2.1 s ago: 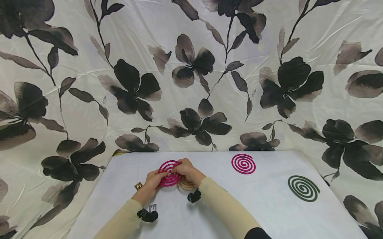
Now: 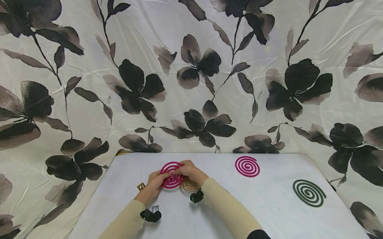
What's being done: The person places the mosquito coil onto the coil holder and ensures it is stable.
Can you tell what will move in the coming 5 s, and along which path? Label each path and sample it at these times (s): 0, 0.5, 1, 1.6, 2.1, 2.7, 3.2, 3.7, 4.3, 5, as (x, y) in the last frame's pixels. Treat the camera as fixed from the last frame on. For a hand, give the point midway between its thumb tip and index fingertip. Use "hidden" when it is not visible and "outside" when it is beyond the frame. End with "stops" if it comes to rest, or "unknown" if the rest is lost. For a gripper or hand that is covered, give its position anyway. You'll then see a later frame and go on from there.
left hand: (165, 170) (164, 170) (164, 170) (162, 168) (160, 166) (158, 166) (154, 163) (150, 159) (145, 168) (156, 178)
right hand: (169, 170) (169, 170) (170, 170) (178, 164) (187, 163) (197, 164) (209, 164) (224, 164) (238, 168) (240, 173)

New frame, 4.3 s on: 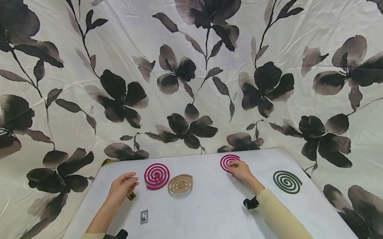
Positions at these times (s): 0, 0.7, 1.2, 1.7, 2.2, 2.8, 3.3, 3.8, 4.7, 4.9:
pink spiral mosquito coil: (230, 163) (231, 165) (231, 168) (229, 172) stops
left hand: (132, 173) (143, 182) (151, 187) (159, 189) (170, 193) (194, 187) (206, 180) (209, 174) (213, 172) (213, 172)
right hand: (222, 166) (225, 171) (223, 175) (222, 179) (222, 180) (228, 172) (230, 173) stops

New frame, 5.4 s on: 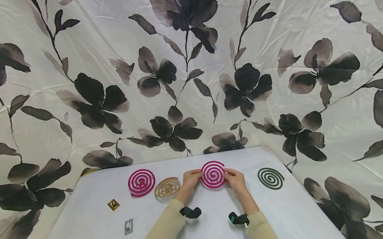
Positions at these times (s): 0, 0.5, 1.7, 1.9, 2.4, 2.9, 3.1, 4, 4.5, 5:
pink spiral mosquito coil: (213, 175) (208, 175) (193, 179) (188, 181) (179, 187) (170, 191) (166, 194) (152, 202) (143, 206) (134, 210)
left hand: (198, 171) (193, 170) (176, 175) (173, 177) (163, 183) (154, 188) (149, 190) (135, 199) (128, 203) (120, 207)
right hand: (217, 171) (213, 171) (196, 174) (192, 175) (183, 180) (174, 185) (170, 186) (156, 193) (148, 196) (138, 203)

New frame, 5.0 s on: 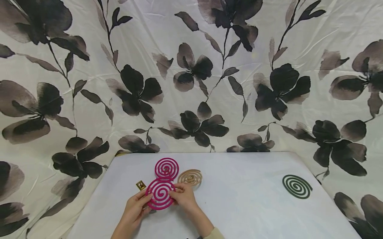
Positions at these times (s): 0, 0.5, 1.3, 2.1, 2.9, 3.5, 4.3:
pink spiral mosquito coil: (160, 194) (156, 196) (153, 201) (151, 204) stops
left hand: (148, 189) (143, 191) (142, 195) (142, 197) stops
right hand: (165, 188) (159, 192) (152, 197) (149, 199) stops

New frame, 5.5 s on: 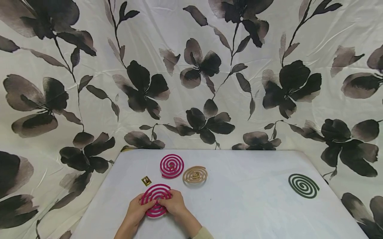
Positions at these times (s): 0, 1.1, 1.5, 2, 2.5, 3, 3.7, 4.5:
left hand: (148, 194) (148, 195) (148, 195) (148, 194) (148, 195) (147, 195) (146, 195) (135, 198)
right hand: (156, 197) (157, 196) (159, 196) (162, 197) (166, 198) (176, 200) (204, 191) (240, 183)

